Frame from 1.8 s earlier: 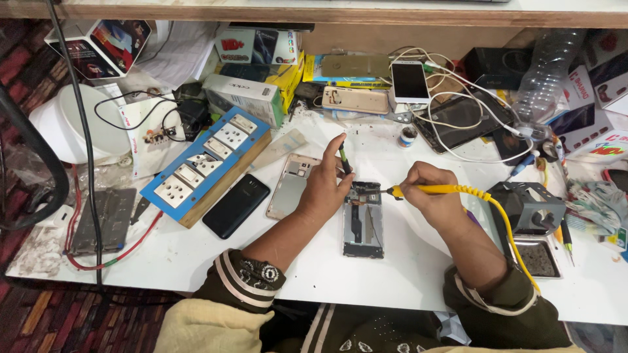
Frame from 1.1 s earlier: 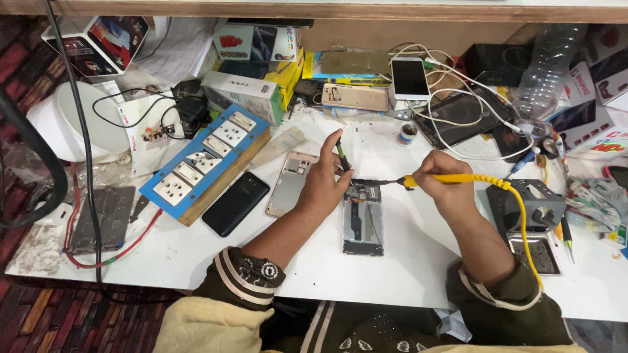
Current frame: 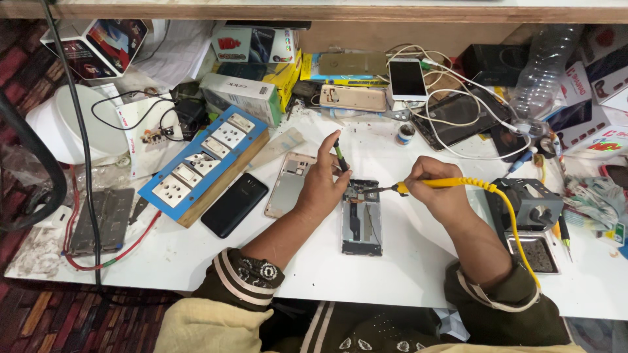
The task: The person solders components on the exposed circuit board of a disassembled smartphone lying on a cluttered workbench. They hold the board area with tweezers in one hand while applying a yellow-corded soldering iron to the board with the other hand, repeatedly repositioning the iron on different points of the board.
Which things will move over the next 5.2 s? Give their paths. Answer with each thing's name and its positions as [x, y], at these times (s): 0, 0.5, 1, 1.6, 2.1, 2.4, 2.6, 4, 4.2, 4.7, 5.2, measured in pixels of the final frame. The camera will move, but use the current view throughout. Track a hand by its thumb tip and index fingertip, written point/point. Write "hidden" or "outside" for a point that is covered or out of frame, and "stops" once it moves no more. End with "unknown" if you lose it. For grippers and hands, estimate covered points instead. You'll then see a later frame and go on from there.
left hand: [349, 174]/[334, 131] [352, 175]/[334, 132] [356, 180]/[343, 136] [357, 181]/[345, 138] [355, 181]/[342, 137] [350, 174]/[330, 132] [349, 173]/[327, 131] [351, 178]/[345, 139] stops

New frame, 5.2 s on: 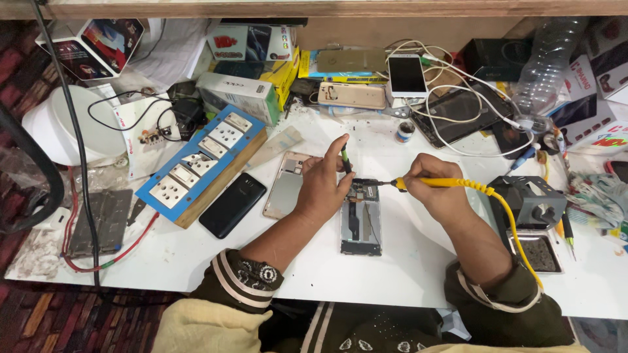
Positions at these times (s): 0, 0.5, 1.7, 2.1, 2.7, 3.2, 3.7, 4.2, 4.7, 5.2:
yellow soldering iron: [428, 182] [427, 181] [423, 184] [422, 184] [423, 184] [425, 185] [425, 180] [423, 175] [421, 172] [425, 163]
right hand: [405, 180]/[414, 182] [407, 180]/[414, 182] [400, 183]/[409, 185] [400, 183]/[407, 186] [400, 183]/[408, 187] [402, 183]/[410, 186] [404, 179]/[412, 180] [403, 174]/[411, 176] [400, 170]/[405, 172] [404, 160]/[410, 162]

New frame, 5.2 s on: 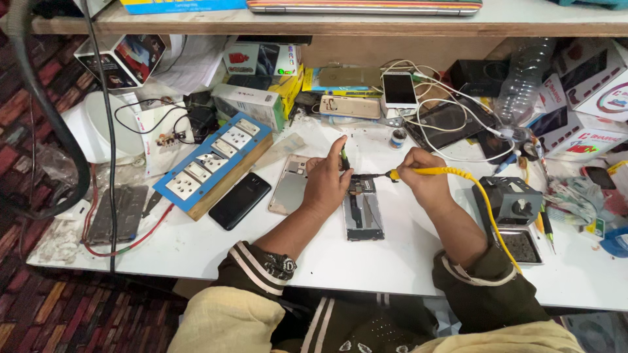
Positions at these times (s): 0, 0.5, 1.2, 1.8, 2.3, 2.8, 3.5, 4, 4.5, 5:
green and black precision tool: [344, 160] [346, 161] [342, 159] [342, 158] [342, 158] [342, 160] [344, 161] [344, 161] [348, 159] [301, 141]
left hand: [350, 173]/[343, 137] [351, 172]/[347, 140] [350, 171]/[335, 134] [350, 171]/[339, 135] [349, 172]/[339, 135] [349, 173]/[341, 137] [350, 174]/[344, 140] [351, 175]/[344, 139] [352, 173]/[349, 140] [311, 161]/[293, 130]

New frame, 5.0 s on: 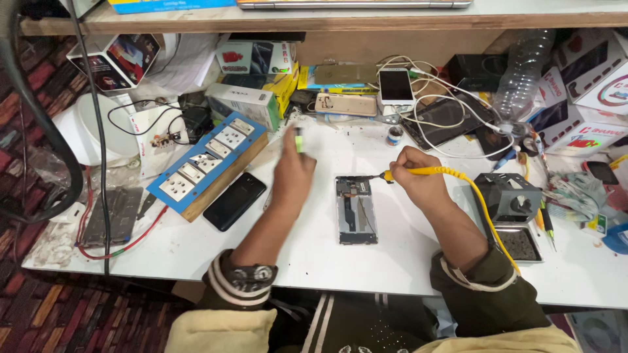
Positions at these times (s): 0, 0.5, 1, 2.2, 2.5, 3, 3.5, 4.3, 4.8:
green and black precision tool: [298, 140] [303, 171] [273, 165] [297, 152] [326, 161] [329, 157] [342, 165] stops
rose-gold phone back cover with gray lining: [281, 188] [289, 187] [274, 188] [294, 198] [286, 195] stops
left hand: [308, 160]/[289, 129] [298, 188]/[296, 161] [284, 187]/[282, 169] [297, 146]/[308, 150] [330, 155]/[334, 151] [339, 157]/[340, 146] [349, 171]/[350, 142] stops

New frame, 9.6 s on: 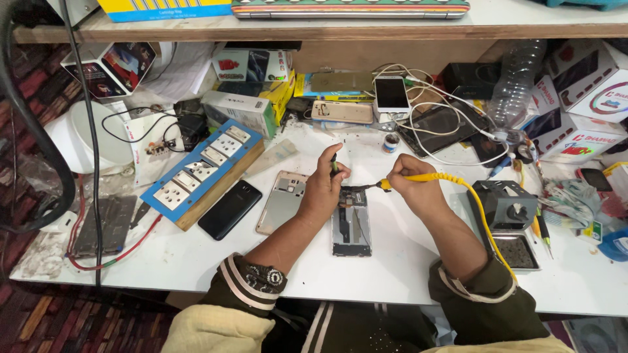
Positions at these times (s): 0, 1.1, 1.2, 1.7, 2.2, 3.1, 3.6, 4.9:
left hand: [343, 173]/[338, 145] [339, 176]/[331, 143] [339, 176]/[331, 143] [340, 176]/[331, 144] [340, 176]/[331, 144] [338, 174]/[325, 141] [340, 175]/[326, 141] [334, 174]/[317, 136]

